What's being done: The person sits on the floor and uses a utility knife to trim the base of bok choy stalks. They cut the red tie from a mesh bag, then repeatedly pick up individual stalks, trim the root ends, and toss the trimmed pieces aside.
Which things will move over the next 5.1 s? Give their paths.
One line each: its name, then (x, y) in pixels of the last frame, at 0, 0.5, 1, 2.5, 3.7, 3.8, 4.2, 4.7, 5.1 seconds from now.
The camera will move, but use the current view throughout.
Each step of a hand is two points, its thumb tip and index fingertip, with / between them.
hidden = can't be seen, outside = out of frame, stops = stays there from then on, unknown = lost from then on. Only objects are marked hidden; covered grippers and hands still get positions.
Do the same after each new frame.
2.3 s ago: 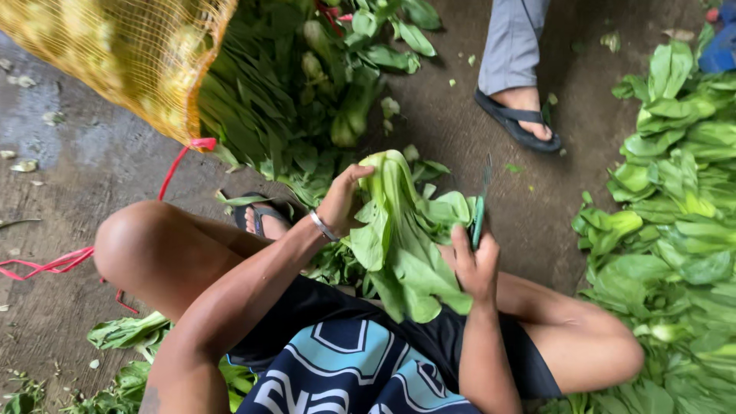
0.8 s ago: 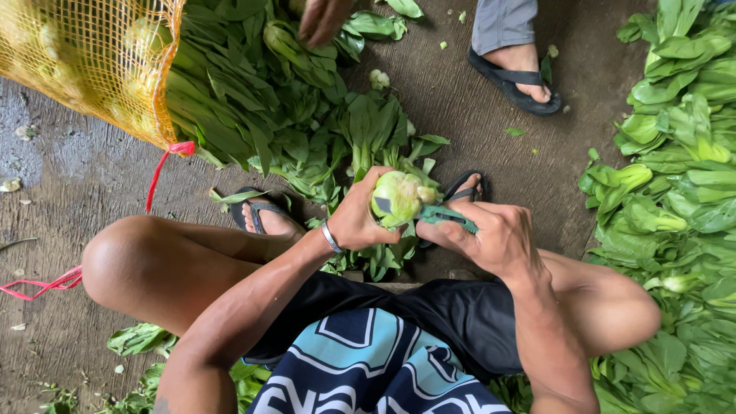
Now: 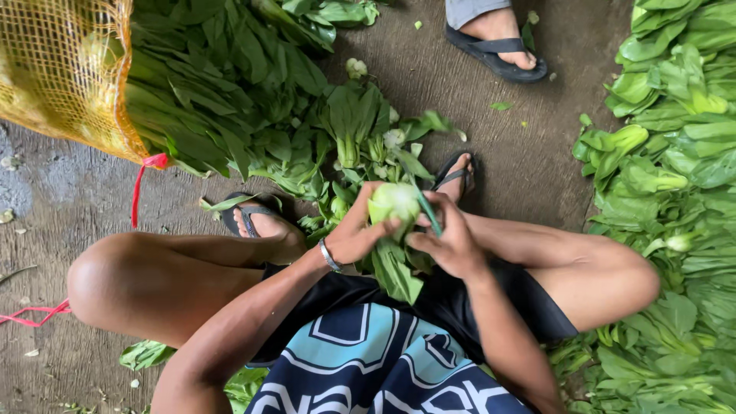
green utility knife: (425, 207) (460, 153) (436, 185) (439, 180) (482, 151) (490, 163) (399, 221) (400, 219) (418, 202)
large leafy bok choy: (393, 214) (430, 196) (408, 197) (409, 223) (391, 222) (386, 204) (380, 191) (374, 195) (381, 193)
left hand: (394, 221)/(391, 188) (366, 188)/(362, 154) (393, 218)/(393, 175) (401, 254)/(408, 157) (402, 231)/(380, 184) (401, 222)/(375, 176) (397, 207)/(368, 169) (390, 206)/(358, 171) (393, 207)/(365, 173)
right hand: (417, 237)/(426, 195) (437, 218)/(430, 170) (410, 224)/(422, 178) (433, 246)/(408, 188) (481, 165)/(488, 151) (491, 172)/(493, 164) (405, 236)/(415, 213) (407, 228)/(414, 208) (433, 206)/(439, 197)

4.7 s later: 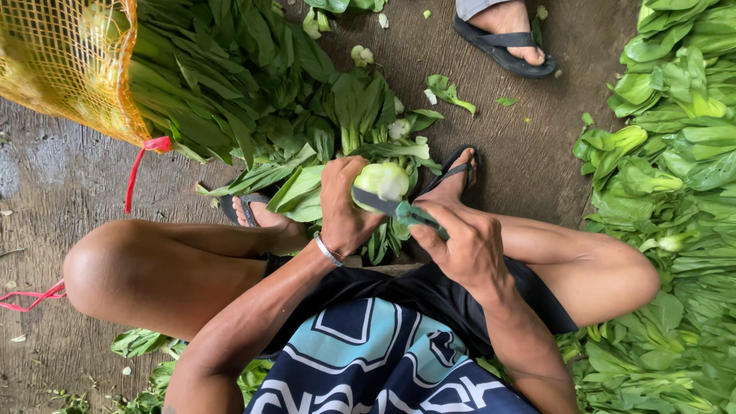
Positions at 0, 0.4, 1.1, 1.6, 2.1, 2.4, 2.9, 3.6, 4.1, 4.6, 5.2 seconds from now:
green utility knife: (407, 213) (424, 196) (414, 210) (601, 239) outside outside (430, 195) (414, 196) (425, 199) (445, 203) (432, 200)
large leafy bok choy: (381, 187) (387, 185) (387, 223) (407, 225) (531, 218) hidden hidden hidden hidden hidden hidden
small bok choy: hidden hidden hidden hidden hidden hidden hidden (318, 210) (336, 205) (397, 189) (402, 183)
left hand: (396, 199)/(366, 163) (398, 200)/(373, 165) (399, 250)/(386, 183) (390, 263)/(398, 220) (369, 229)/(373, 199) (376, 219)/(372, 192) (296, 123)/(267, 83) (312, 178)/(315, 154) (348, 236)/(362, 207) (416, 205)/(411, 168) (410, 205)/(411, 180)
right hand: (415, 222)/(422, 203) (440, 201)/(445, 192) (387, 243)/(394, 197) (416, 215)/(434, 180) (643, 218)/(612, 194) outside (424, 207)/(420, 194) (406, 210)/(404, 197) (417, 212)/(415, 200) (447, 215)/(449, 198) (433, 209)/(443, 196)

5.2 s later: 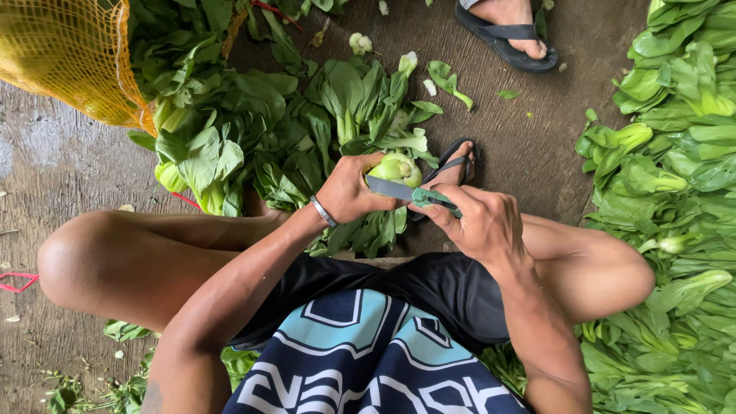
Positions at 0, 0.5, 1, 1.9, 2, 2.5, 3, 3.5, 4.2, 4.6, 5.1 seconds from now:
green utility knife: (421, 197) (428, 194) (470, 175) (482, 142) (456, 156) (434, 157) (500, 146) (433, 176) outside (560, 185) (441, 171)
small bok choy: (390, 178) (393, 179) (386, 201) (385, 203) (390, 210) (410, 159) (441, 152) (405, 177) hidden hidden hidden
left hand: (397, 201)/(401, 175) (402, 204)/(403, 176) (399, 227)/(399, 191) (388, 213)/(392, 176) (391, 204)/(389, 170) (391, 170)/(382, 150) (394, 182)/(392, 141) (381, 187)/(381, 160) (305, 245)/(341, 206) (286, 235)/(319, 208) (368, 164)/(368, 134)
right hand: (421, 207)/(433, 193) (427, 203)/(438, 193) (473, 182)/(476, 176) (450, 170)/(456, 143) (426, 184)/(434, 147) (404, 180)/(427, 143) (450, 166)/(477, 135) (398, 192)/(419, 171) outside (535, 179)/(570, 165) (433, 181)/(444, 158)

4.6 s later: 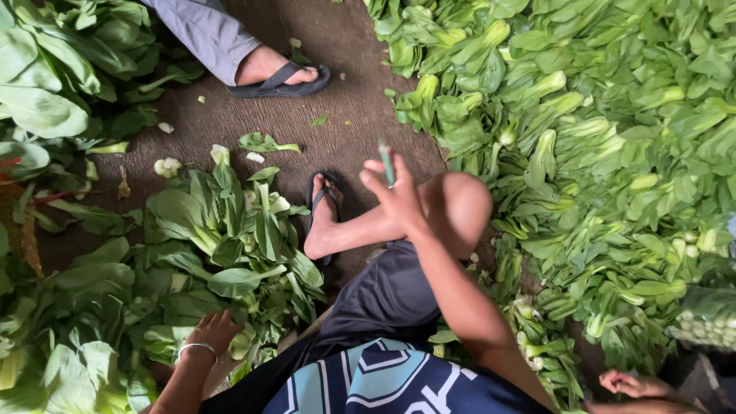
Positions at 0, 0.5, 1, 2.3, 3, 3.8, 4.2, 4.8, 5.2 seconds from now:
green utility knife: (386, 163) (283, 224) (255, 255) (276, 236) (273, 225) (291, 199) (271, 261) (276, 273) (308, 218)
medium bok choy: hidden (240, 263) (225, 256) (265, 277) (263, 288) (232, 323) (238, 305) (239, 285) (246, 291)
left hand: (225, 367)/(240, 319) (229, 261)/(215, 235) (255, 269)/(234, 243) (280, 305)/(266, 267) (252, 270)/(234, 237) (196, 282)/(245, 240) (250, 299)/(259, 257) (267, 312)/(259, 277) (273, 323)/(258, 259)
right hand: (366, 173)/(382, 144) (283, 236)/(279, 213) (263, 268)/(265, 238) (275, 268)/(266, 249) (266, 268)/(265, 245) (277, 242)/(280, 225) (276, 277)/(283, 244) (281, 286)/(293, 252) (311, 232)/(316, 222)

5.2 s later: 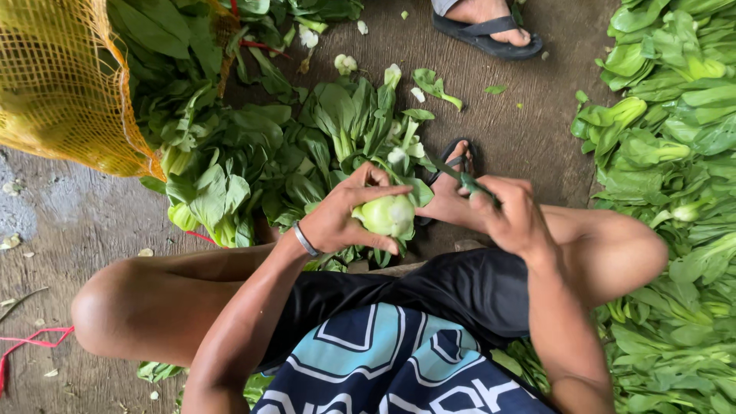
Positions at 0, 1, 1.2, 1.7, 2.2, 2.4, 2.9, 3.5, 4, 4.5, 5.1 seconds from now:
green utility knife: (467, 182) (405, 192) (411, 193) (406, 209) (431, 195) (407, 202) (659, 238) (542, 158) (508, 160) (483, 162) (419, 196)
small bok choy: hidden (357, 174) (356, 176) (375, 197) (389, 209) (391, 216) hidden hidden hidden hidden hidden
thick pale bok choy: (207, 204) (207, 204) (207, 204) (207, 204) (207, 204) (207, 204) (207, 204) (207, 204) (206, 201) (232, 176) (388, 186)
left hand: (394, 256)/(409, 193) (366, 194)/(353, 156) (373, 191)/(361, 151) (386, 226)/(380, 190) (398, 237)/(387, 176) (401, 247)/(389, 177) (350, 196)/(339, 163) (228, 167)/(224, 161) (234, 224)/(206, 225) (241, 177)/(225, 204) (363, 167)/(403, 190)
right hand: (468, 197)/(466, 189) (383, 224)/(405, 193) (394, 228)/(415, 189) (413, 221)/(423, 199) (423, 215)/(420, 184) (393, 223)/(399, 199) (720, 230)/(698, 215) (507, 162)/(528, 135) (479, 172)/(489, 150) (456, 177)/(462, 157) (384, 220)/(411, 171)

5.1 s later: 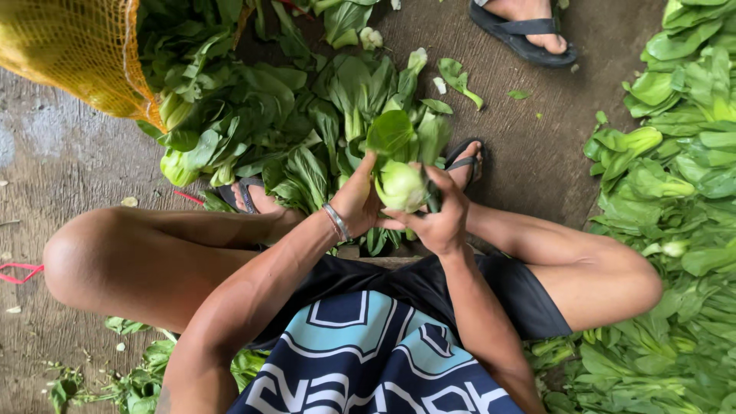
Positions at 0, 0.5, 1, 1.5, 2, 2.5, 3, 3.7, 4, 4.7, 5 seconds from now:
green utility knife: (429, 190) (444, 160) (452, 170) (424, 164) (421, 191) (419, 195) (421, 196) (483, 143) (442, 178) (445, 159) (453, 188)
thick pale bok choy: (399, 175) (403, 174) (396, 170) (384, 182) (383, 169) (384, 173) (387, 180) (386, 210) (384, 189) (382, 208) (394, 191)
left hand: (374, 150)/(411, 181) (413, 211)/(403, 148) (398, 203)/(398, 145) (377, 187)/(397, 163) (391, 200)/(401, 159) (392, 212)/(403, 160) (392, 216)/(405, 161) (381, 237)/(408, 185) (381, 224)/(404, 171) (376, 240)/(400, 198) (389, 228)/(400, 177)
right hand: (388, 208)/(426, 163) (425, 181)/(426, 157) (422, 189)/(430, 165) (414, 181)/(428, 157) (425, 203)/(436, 175) (418, 207)/(437, 180) (424, 207)/(441, 186) (473, 158)/(483, 152) (450, 198)/(445, 180) (456, 173)/(463, 165) (436, 211)/(439, 178)

